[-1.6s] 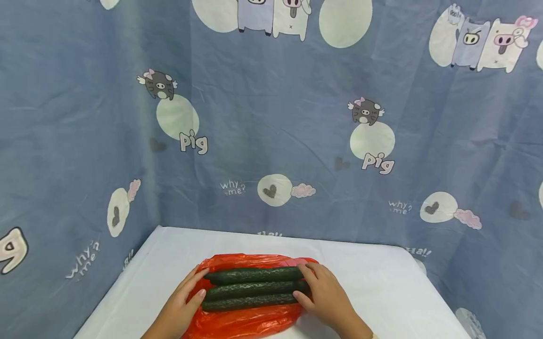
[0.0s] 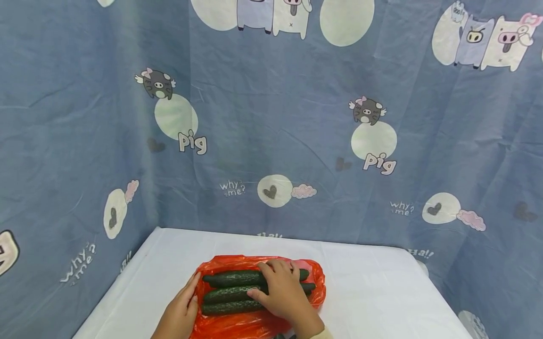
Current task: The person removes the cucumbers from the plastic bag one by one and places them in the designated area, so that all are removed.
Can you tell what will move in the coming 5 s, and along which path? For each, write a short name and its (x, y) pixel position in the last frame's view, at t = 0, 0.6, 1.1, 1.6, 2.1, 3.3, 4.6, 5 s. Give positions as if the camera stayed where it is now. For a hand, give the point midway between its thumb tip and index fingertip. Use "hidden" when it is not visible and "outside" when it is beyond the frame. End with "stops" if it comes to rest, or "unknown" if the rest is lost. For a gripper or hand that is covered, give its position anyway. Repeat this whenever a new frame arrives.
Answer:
slender dark green cucumber: (255, 278) (255, 278) (256, 278) (257, 277) (261, 274) (300, 266) (347, 268) (356, 268)
right hand: (245, 276) (242, 278) (245, 280) (247, 279) (252, 275) (289, 265) (334, 266) (343, 266)

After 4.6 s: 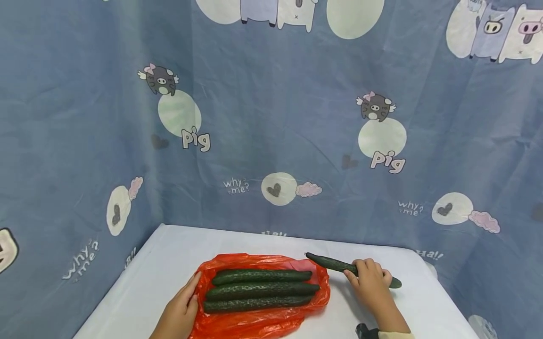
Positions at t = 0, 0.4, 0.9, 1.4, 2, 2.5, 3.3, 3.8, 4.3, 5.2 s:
slender dark green cucumber: (352, 269) (361, 270) (368, 272) (369, 276) stops
right hand: (339, 267) (348, 267) (352, 270) (352, 275) (350, 278) (339, 273) (297, 267) (270, 277) (253, 282) (245, 290)

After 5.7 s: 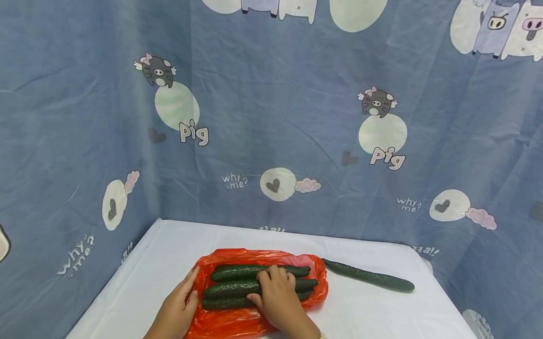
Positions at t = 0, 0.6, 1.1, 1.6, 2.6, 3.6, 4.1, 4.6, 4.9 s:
long tapered green cucumber: (259, 287) (259, 288) (261, 285) (271, 277) (302, 268) (351, 272) (366, 279) (370, 281) (373, 281)
right hand: (246, 288) (245, 290) (247, 286) (256, 277) (287, 266) (333, 269) (348, 277) (350, 280) (353, 278)

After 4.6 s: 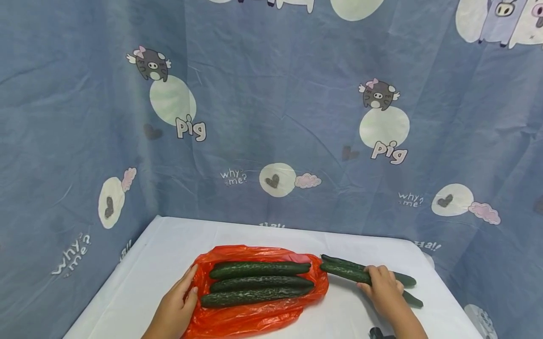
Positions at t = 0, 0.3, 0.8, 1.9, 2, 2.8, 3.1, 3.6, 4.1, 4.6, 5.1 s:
long tapered green cucumber: (371, 278) (374, 277) (377, 279) (378, 285) (378, 286) (380, 290) stops
right hand: (350, 276) (353, 274) (357, 276) (355, 283) (354, 283) (346, 267) (321, 260) (273, 264) (253, 266) (250, 269) (250, 271)

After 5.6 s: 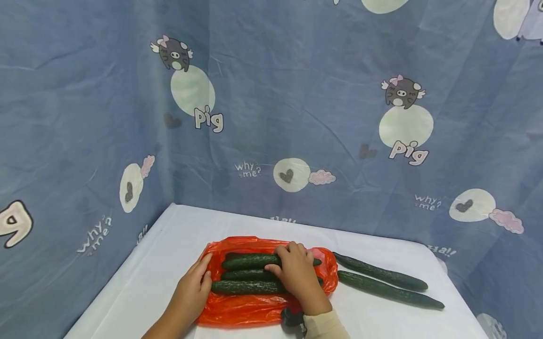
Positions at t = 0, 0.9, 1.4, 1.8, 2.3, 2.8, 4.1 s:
thick dark green cucumber: (271, 261) (277, 257) (289, 255) (307, 259) (328, 267) (347, 278) (390, 298)
right hand: (263, 262) (270, 257) (280, 252) (295, 256) (316, 266) (334, 277) (373, 294)

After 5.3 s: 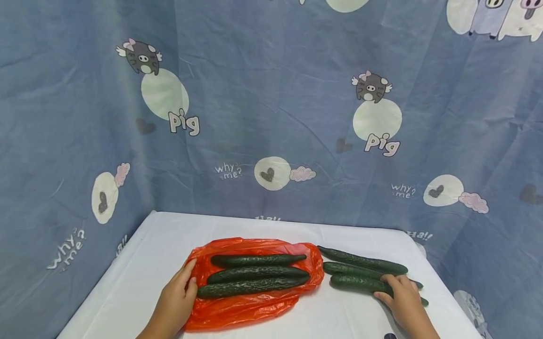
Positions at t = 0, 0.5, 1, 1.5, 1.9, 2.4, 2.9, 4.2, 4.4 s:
right hand: (368, 285) (366, 288) (364, 286) (354, 278) (332, 275) (294, 275) (271, 275) (236, 284) (237, 288)

